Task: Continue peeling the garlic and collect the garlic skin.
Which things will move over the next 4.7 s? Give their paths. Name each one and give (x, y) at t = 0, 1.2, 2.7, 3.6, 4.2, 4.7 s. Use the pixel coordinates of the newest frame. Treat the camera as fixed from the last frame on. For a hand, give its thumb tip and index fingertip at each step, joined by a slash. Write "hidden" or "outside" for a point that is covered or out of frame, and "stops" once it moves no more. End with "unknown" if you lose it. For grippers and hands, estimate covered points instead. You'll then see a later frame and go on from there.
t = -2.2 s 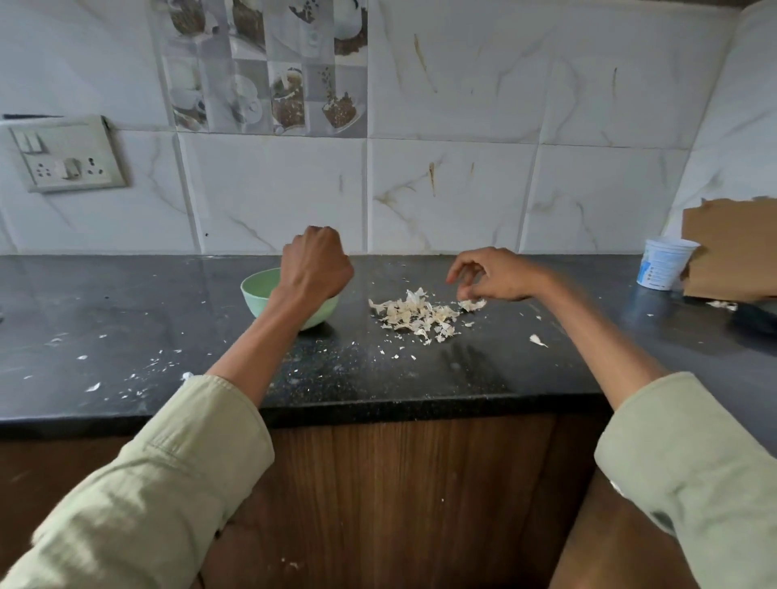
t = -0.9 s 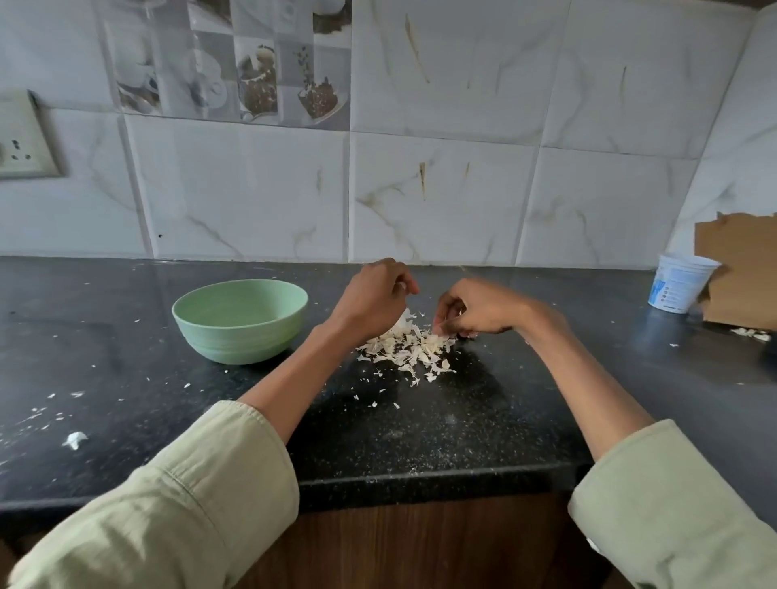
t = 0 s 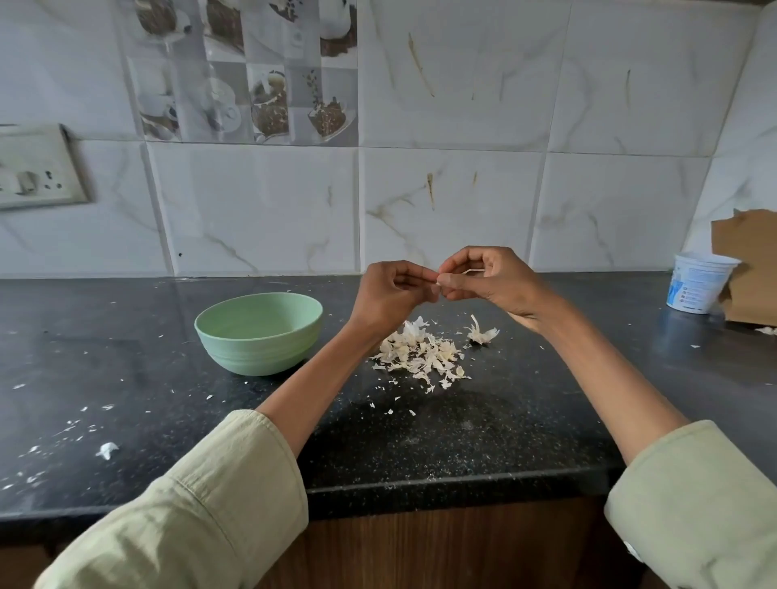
small garlic clove: (438, 283) (434, 285) hidden (427, 261) (431, 263) (430, 267)
left hand: (437, 295)/(434, 283) (432, 289)/(435, 289) (413, 299)/(424, 292) (429, 266)/(423, 268) (435, 277)/(425, 269) (435, 278)/(425, 272)
right hand: (442, 283)/(443, 275) (436, 289)/(440, 289) (442, 325)/(442, 329) (435, 262)/(439, 257) (434, 261)/(439, 260) (430, 270)/(438, 268)

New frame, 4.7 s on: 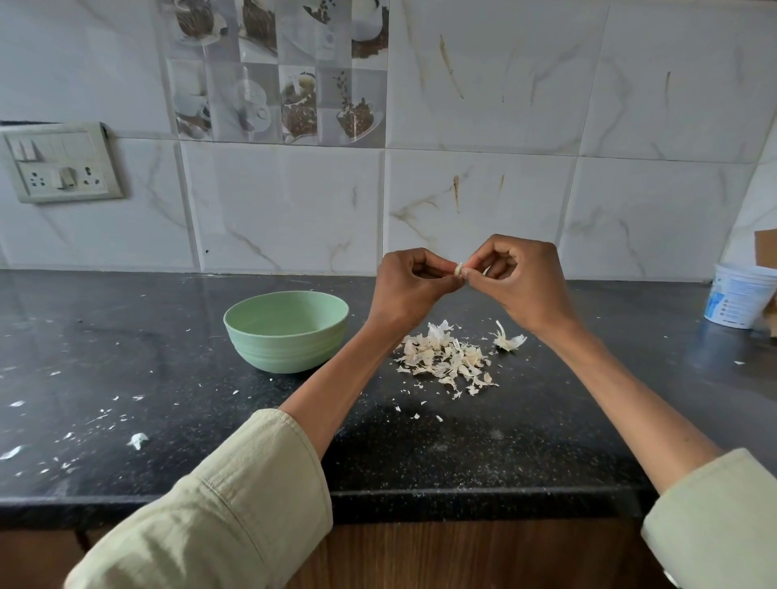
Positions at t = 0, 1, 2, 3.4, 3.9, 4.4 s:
small garlic clove: (459, 270) (441, 254) (462, 268) (459, 269) (454, 280) (457, 273)
left hand: (464, 281)/(454, 275) (443, 263)/(445, 261) (457, 279)/(454, 277) (452, 275)/(451, 263) (436, 284)/(455, 278) (444, 274)/(450, 268)
right hand: (459, 273)/(468, 271) (464, 278)/(469, 276) (470, 271)/(469, 270) (466, 285)/(465, 284) (449, 296)/(471, 281) (453, 275)/(459, 277)

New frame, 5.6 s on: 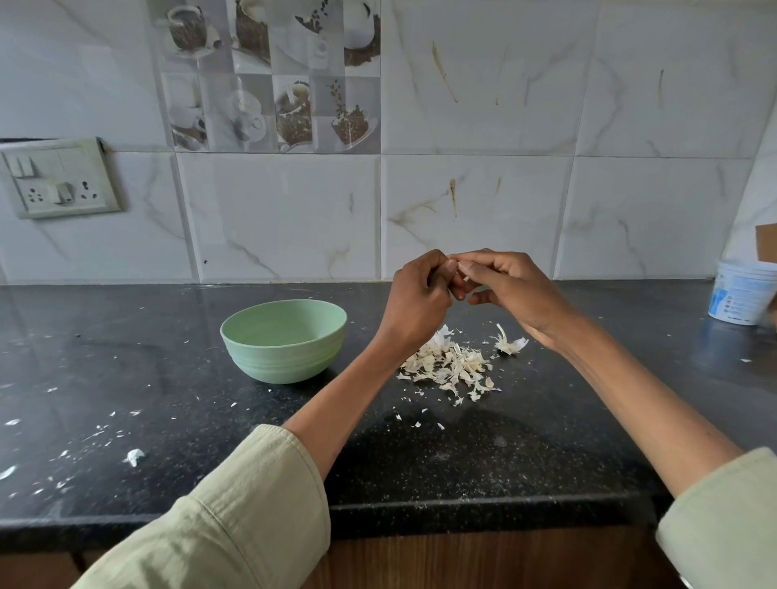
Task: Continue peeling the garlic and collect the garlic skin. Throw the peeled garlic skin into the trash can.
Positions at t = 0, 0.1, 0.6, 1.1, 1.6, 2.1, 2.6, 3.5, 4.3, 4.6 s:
left hand: (445, 266)/(455, 284) (447, 268)/(457, 284) (465, 284)/(465, 301) (458, 270)/(453, 265) (459, 279)/(459, 271) (459, 283)/(457, 275) (459, 280)/(455, 275) (456, 274)/(456, 269) (461, 272)/(457, 269) (467, 270)/(462, 270)
right hand: (464, 268)/(448, 260) (469, 267)/(450, 261) (476, 264)/(469, 259) (466, 271)/(465, 267) (465, 280)/(472, 276) (465, 284)/(471, 280) (465, 282)/(472, 281) (462, 277)/(470, 266) (470, 271)/(474, 266) (472, 270)/(476, 267)

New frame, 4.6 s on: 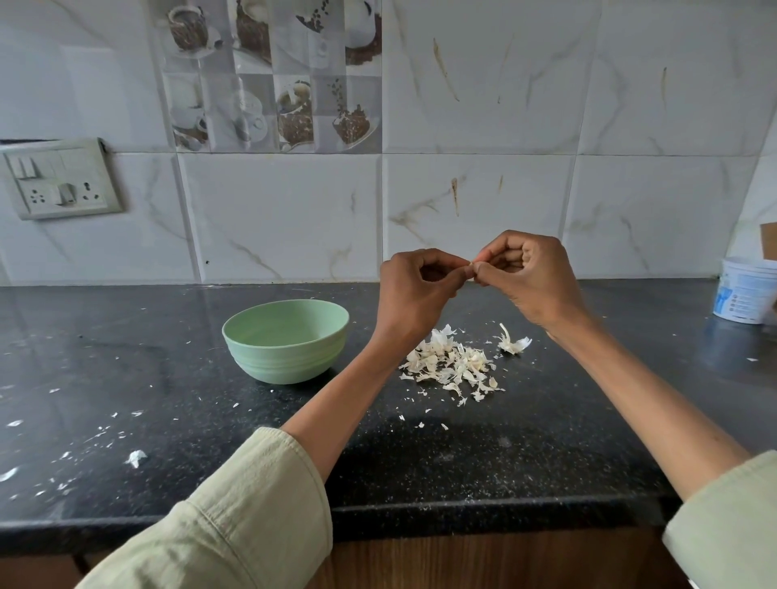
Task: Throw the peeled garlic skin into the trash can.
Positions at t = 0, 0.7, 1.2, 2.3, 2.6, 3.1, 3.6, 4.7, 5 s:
small garlic clove: (472, 266) (463, 260) (460, 261) (465, 263) (456, 264) (458, 264) hidden hidden hidden
left hand: (470, 269)/(464, 270) (458, 266)/(458, 260) (456, 268)/(452, 257) (460, 264)/(456, 260) (453, 263)/(454, 255) (453, 267)/(457, 274) (437, 277)/(449, 293) (429, 286)/(445, 287) (429, 289)/(455, 280)
right hand: (475, 269)/(479, 266) (473, 260)/(473, 256) (461, 273)/(468, 260) (465, 266)/(473, 266) (473, 257)/(470, 271) (459, 288)/(462, 257) (453, 291)/(451, 258) (432, 316)/(442, 297) (438, 299)/(452, 296)

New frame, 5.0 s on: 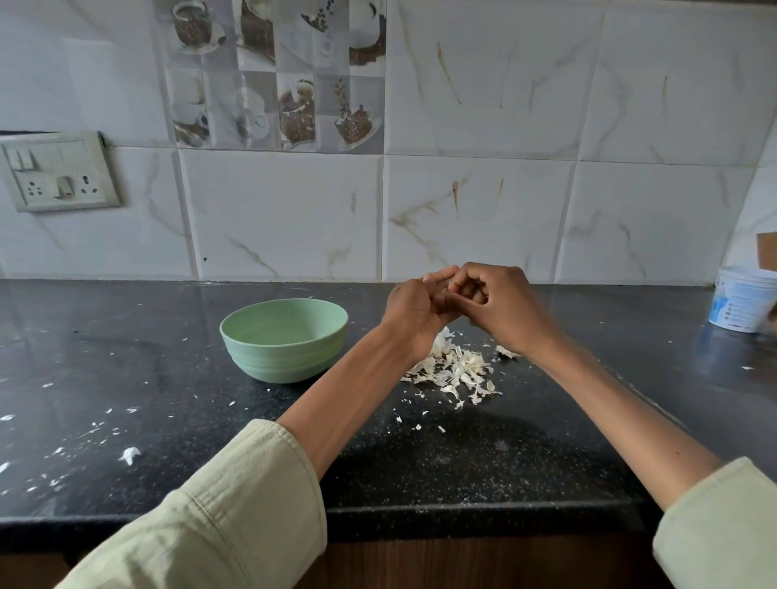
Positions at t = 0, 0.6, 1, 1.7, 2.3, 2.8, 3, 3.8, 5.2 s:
small garlic clove: hidden (483, 409) (482, 400) (462, 311) (470, 269) (467, 271) (470, 271) (459, 278) (461, 286)
left hand: (428, 291)/(454, 282) (429, 279)/(450, 293) (452, 299)/(456, 292) (444, 285)/(452, 282) (466, 274)/(464, 280) (456, 276)/(458, 279) (457, 275)/(458, 278) (449, 280)/(450, 283) (465, 326)/(462, 313)
right hand: (438, 301)/(451, 298) (449, 317)/(460, 328) (492, 401)/(470, 390) (466, 320)/(463, 315) (472, 282)/(476, 269) (470, 275)/(474, 267) (469, 275)/(475, 266) (461, 284)/(469, 276) (467, 291)/(465, 281)

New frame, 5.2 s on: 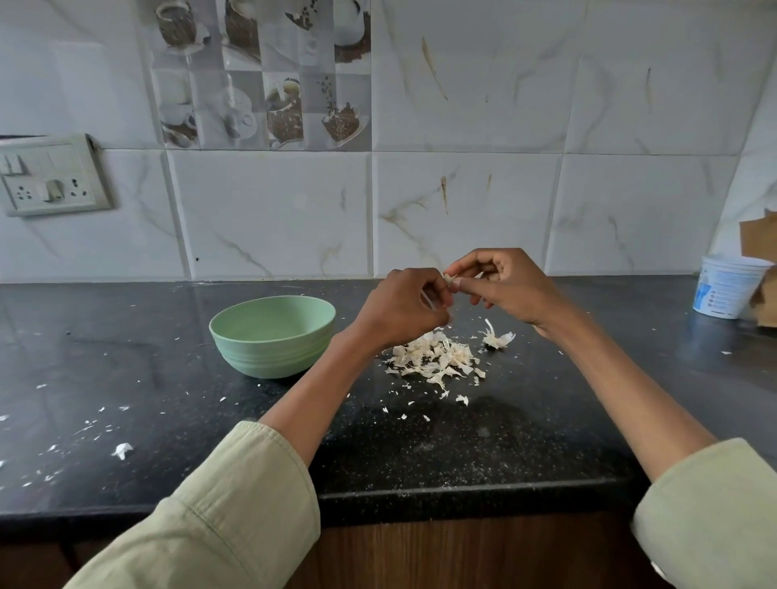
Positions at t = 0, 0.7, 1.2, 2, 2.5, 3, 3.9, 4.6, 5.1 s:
thin garlic clove: hidden hidden hidden hidden hidden (433, 277) (431, 265) (434, 272) (442, 262)
left hand: (451, 318)/(447, 305) (356, 281)/(375, 278) (371, 291)/(396, 290) (411, 290)/(425, 301) (415, 289)/(425, 299) (433, 283)/(427, 282) (428, 270)/(428, 272) (423, 268)/(428, 277) (433, 268)/(430, 283)
right hand: (452, 285)/(450, 275) (430, 332)/(425, 327) (410, 346)/(413, 347) (430, 319)/(437, 311) (450, 313)/(448, 309) (439, 285)/(441, 276) (437, 271)/(441, 265) (439, 267)/(436, 262) (446, 257)/(442, 255)

